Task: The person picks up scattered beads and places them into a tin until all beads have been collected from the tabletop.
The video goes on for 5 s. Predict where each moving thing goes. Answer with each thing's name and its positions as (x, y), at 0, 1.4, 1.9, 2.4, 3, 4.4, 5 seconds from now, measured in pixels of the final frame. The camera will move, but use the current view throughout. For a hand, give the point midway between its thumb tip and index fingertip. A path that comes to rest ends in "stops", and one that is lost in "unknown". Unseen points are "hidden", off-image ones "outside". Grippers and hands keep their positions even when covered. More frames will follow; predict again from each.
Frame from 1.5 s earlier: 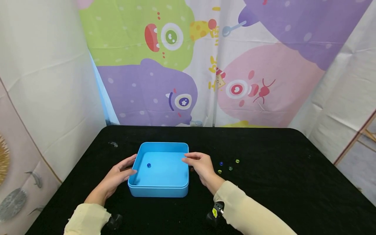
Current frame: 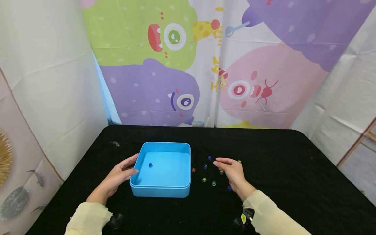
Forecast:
right hand: (213, 158) (235, 173) (235, 185) (236, 190) (231, 178) (215, 161) (203, 158)

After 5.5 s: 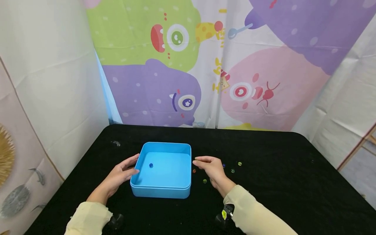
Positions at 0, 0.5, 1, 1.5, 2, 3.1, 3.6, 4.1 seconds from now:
right hand: (193, 157) (185, 155) (176, 152) (168, 151) (169, 150) (185, 155) (196, 158) (207, 158)

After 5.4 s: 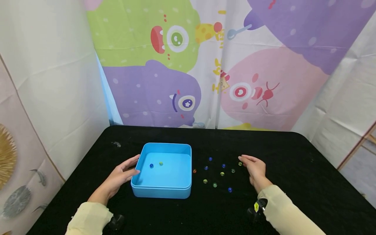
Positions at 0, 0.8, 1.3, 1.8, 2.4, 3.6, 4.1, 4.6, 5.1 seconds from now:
yellow-green glass bead: (240, 164) (240, 163) (240, 164) (240, 161) (232, 160) (211, 155) (200, 154) (191, 154) (183, 154)
right hand: (236, 154) (235, 161) (235, 162) (235, 159) (228, 157) (208, 152) (197, 152) (188, 154) (180, 152)

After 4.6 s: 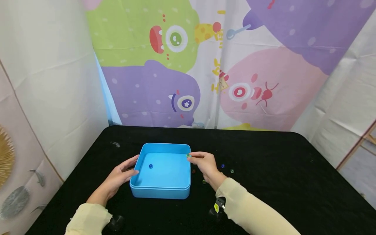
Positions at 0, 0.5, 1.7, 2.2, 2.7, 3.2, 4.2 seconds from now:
yellow-green glass bead: (189, 155) (182, 155) (139, 183) stops
right hand: (187, 154) (179, 152) (172, 150) (179, 153) (187, 156) (197, 162) (220, 163)

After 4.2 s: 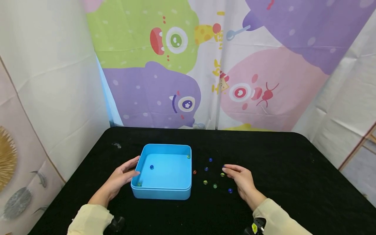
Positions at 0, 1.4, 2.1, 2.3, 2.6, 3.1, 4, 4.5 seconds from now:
dark green glass bead: hidden (233, 171) (233, 169) (231, 167) (228, 164) (221, 160) (208, 154) (196, 151)
right hand: (221, 164) (228, 169) (227, 166) (226, 164) (224, 162) (217, 157) (205, 153) (194, 149)

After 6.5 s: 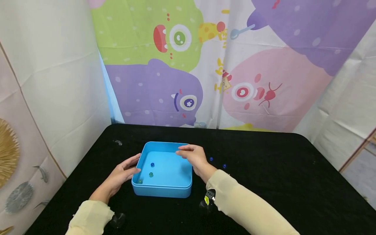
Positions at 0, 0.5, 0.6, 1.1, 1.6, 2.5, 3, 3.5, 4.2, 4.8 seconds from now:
blue glass bead: (231, 190) (231, 190) (231, 190) (231, 190) (231, 190) (231, 190) (231, 190) (231, 190) (228, 182) (222, 173)
right hand: (177, 148) (186, 150) (188, 151) (199, 154) (208, 156) (222, 167) (224, 177) (225, 187) (222, 178) (217, 169)

